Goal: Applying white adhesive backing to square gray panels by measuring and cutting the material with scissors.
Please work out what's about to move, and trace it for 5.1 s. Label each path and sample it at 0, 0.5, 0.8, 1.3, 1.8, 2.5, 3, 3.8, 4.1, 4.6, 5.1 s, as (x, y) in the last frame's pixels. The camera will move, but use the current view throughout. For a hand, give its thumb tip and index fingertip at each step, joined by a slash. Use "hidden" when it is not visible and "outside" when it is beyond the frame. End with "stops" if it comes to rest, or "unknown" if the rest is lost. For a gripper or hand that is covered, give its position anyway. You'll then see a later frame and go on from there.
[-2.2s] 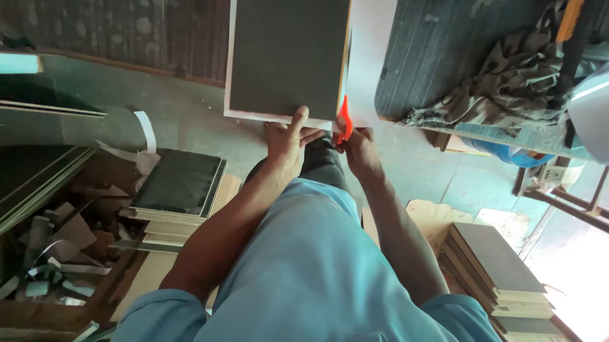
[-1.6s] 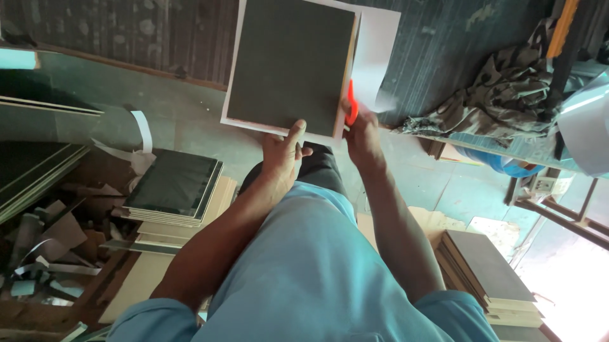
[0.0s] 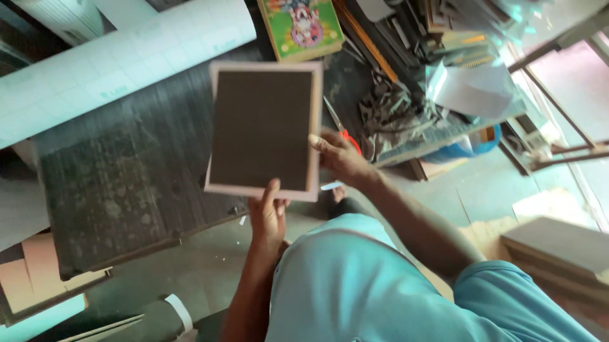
white backing offcut strip: hidden (297, 180) (279, 201) (317, 125) (389, 114) (368, 145) (363, 92) (322, 124) (315, 131) (319, 143) (321, 144)
white backing offcut pieces: (471, 90) (471, 90) (471, 90) (448, 93) (462, 86) (416, 137) (366, 94) (322, 125) (310, 131) (316, 142) hidden
white backing offcut strip: (375, 9) (375, 9) (375, 9) (375, 9) (375, 9) (375, 9) (375, 9) (375, 9) (375, 9) (373, 8) (332, 136)
left hand: (276, 182)/(273, 188) (286, 176)/(264, 168) (256, 214)/(227, 216) (292, 146)/(271, 137) (349, 128)/(341, 130) (353, 147)/(346, 146) (325, 116)/(314, 107) (291, 155)/(286, 155) (296, 165)/(287, 165) (293, 171)/(285, 165) (289, 157)/(276, 150)

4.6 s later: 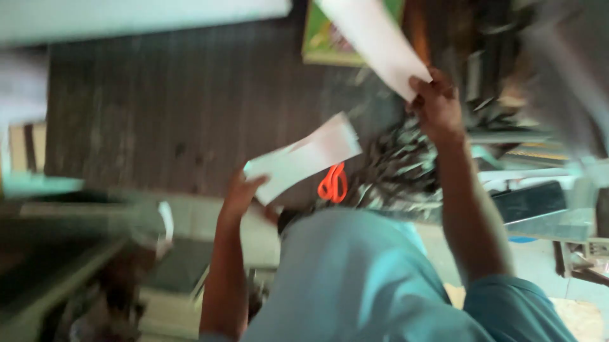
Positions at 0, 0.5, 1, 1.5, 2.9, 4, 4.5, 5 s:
orange-handled scissors: (333, 177) (333, 177) (333, 177) (333, 177) (333, 177) (354, 171) (377, 167) (377, 167)
white backing offcut strip: (303, 159) (298, 163) (300, 143) (312, 135) (440, 75) stops
white backing offcut strip: (379, 43) (302, 160) (304, 142) (315, 134) hidden hidden hidden hidden
camouflage cloth rag: (404, 171) (404, 171) (404, 171) (404, 171) (404, 171) hidden (493, 225) (354, 188)
left hand: (267, 176)/(264, 166) (265, 162)/(259, 148) (261, 165)/(253, 149) (274, 158)/(269, 152) (286, 157)/(273, 143) (367, 191)/(355, 153) (346, 192)/(342, 159) (167, 159)/(135, 144)
right hand: (415, 80)/(415, 72) (347, 139)/(357, 141) (349, 137)/(357, 123) (350, 137)/(353, 126) (451, 89)/(447, 89) unknown

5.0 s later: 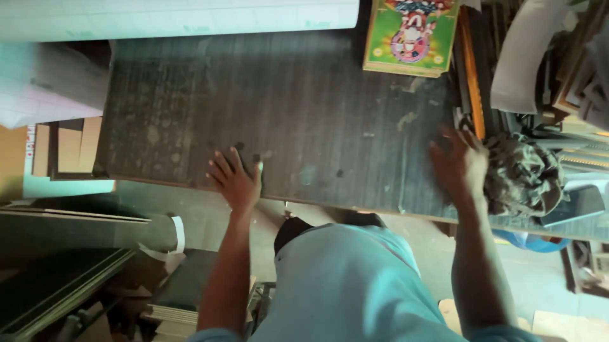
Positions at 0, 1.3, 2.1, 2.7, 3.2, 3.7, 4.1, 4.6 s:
white adhesive backing roll: (181, 17) (216, 11) (206, 106) (199, 139) (205, 141) (217, 124) (215, 138) (221, 117)
left hand: (259, 164)/(231, 148) (249, 146)/(222, 133) (242, 144)/(205, 136) (209, 148)/(199, 161) (212, 146)/(208, 153) (257, 115)/(223, 95) (317, 160)/(308, 129) (302, 198)/(301, 197)
right hand: (435, 145)/(447, 128) (324, 2)/outside (340, 131)/(353, 104) (379, 128)/(388, 129) (375, 152)/(386, 140) (390, 151)/(406, 121) (417, 150)/(407, 130) (409, 88)/(393, 93)

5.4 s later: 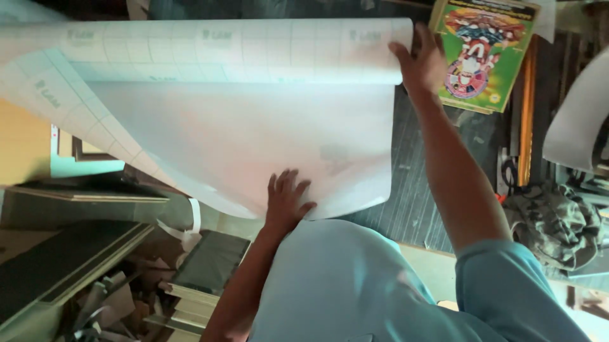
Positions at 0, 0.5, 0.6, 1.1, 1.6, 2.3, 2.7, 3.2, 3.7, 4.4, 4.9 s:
camouflage cloth rag: (555, 226) (555, 226) (555, 226) (555, 226) (555, 226) (555, 226) (555, 226) (555, 226) (555, 226) (555, 226) (549, 207)
white adhesive backing roll: (214, 52) (222, 22) (219, 18) (245, 110) (224, 122) (230, 118) (226, 119) (227, 128) (231, 129) (231, 122) (283, 123)
gray panel with green picture face: (479, 55) (481, 57) (482, 56) (511, 103) (347, 173) (347, 174) (352, 180) (354, 178) (355, 182) (358, 180) (363, 176)
left hand: (313, 203)/(306, 184) (323, 206)/(313, 173) (322, 206)/(311, 171) (327, 216)/(314, 174) (324, 211)/(307, 174) (310, 202)/(304, 172) (310, 205)/(310, 177) (311, 207)/(311, 174) (311, 210)/(311, 178) (310, 213)/(311, 177) (311, 223)/(308, 208)
right hand: (391, 47)/(420, 24) (486, 99)/(516, 106) (491, 96)/(497, 103) (544, 127)/(550, 129) (346, 207)/(342, 204) (371, 209)/(390, 194) (372, 225)/(391, 204) (374, 224)/(391, 203) (376, 226)/(392, 207) (378, 225)/(393, 204) (506, 208)/(530, 200)

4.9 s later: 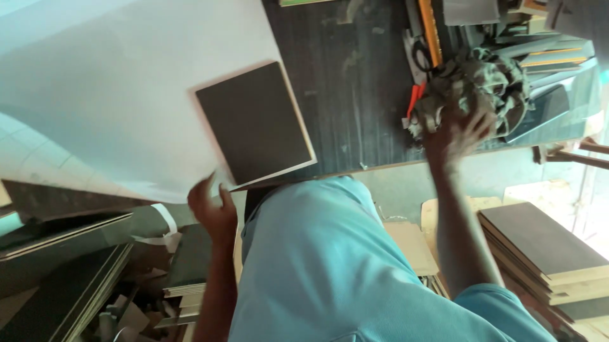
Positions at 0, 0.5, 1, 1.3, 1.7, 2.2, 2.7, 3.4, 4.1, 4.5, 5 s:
orange-handled scissors: (417, 93) (417, 93) (399, 86) (396, 86) (285, 79) (262, 25) (256, 26) (258, 39) (238, 28) (226, 23) (181, 8)
camouflage cloth rag: (473, 95) (514, 77) (512, 61) (512, 61) (512, 61) hidden hidden hidden hidden hidden hidden
white adhesive backing roll: (124, 85) (127, 81) (146, 78) (129, 75) (140, 18) outside stops
gray panel with green picture face: (253, 123) (253, 123) (219, 108) (174, 137) (128, 106) (145, 68) (165, 77) (178, 78) (182, 84) (186, 80) (175, 79)
left hand: (227, 189)/(218, 174) (205, 188)/(210, 190) (188, 157)/(192, 164) (137, 170)/(146, 170) (159, 147)/(169, 142) (169, 120)/(175, 117) (180, 119)/(185, 118) (190, 118)/(196, 116) (198, 128)/(204, 127) (196, 126)/(206, 125) (181, 125)/(194, 124)
right hand: (427, 110)/(448, 93) (521, 80)/(547, 60) (399, 96)/(409, 86) (392, 100)/(402, 94) (299, 74)/(296, 71) (268, 25)/(275, 39) (263, 27)/(272, 41) (268, 48)/(272, 53) (247, 31)/(254, 39) (239, 28)/(242, 30) (194, 15)/(192, 17)

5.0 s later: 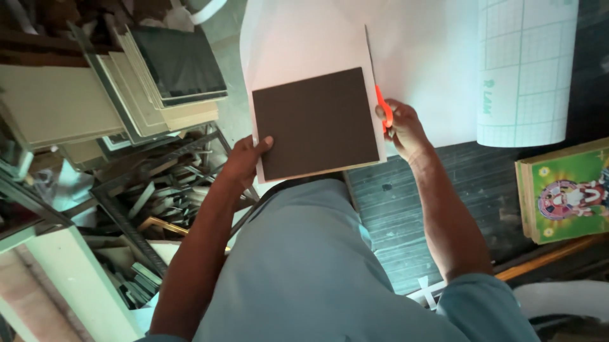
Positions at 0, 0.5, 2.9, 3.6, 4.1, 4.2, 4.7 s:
orange-handled scissors: (379, 93) (371, 68) outside (417, 98) (421, 163) (425, 169) (421, 180)
white adhesive backing roll: (525, 71) (525, 71) (525, 71) (525, 71) (525, 71) (525, 71) outside
gray panel with green picture face: (316, 123) (313, 122) (207, 61) (341, 58) (377, 104) stops
left hand: (270, 139)/(274, 138) (270, 131)/(274, 133) (193, 125)/(195, 120) (312, 101)/(308, 99) (308, 133)/(301, 144) (305, 108)/(301, 124) outside
right hand: (380, 110)/(378, 112) (371, 81)/(365, 83) outside (397, 112)/(404, 110) (404, 172)/(412, 173) (413, 169)/(415, 169) (437, 108)/(437, 108)

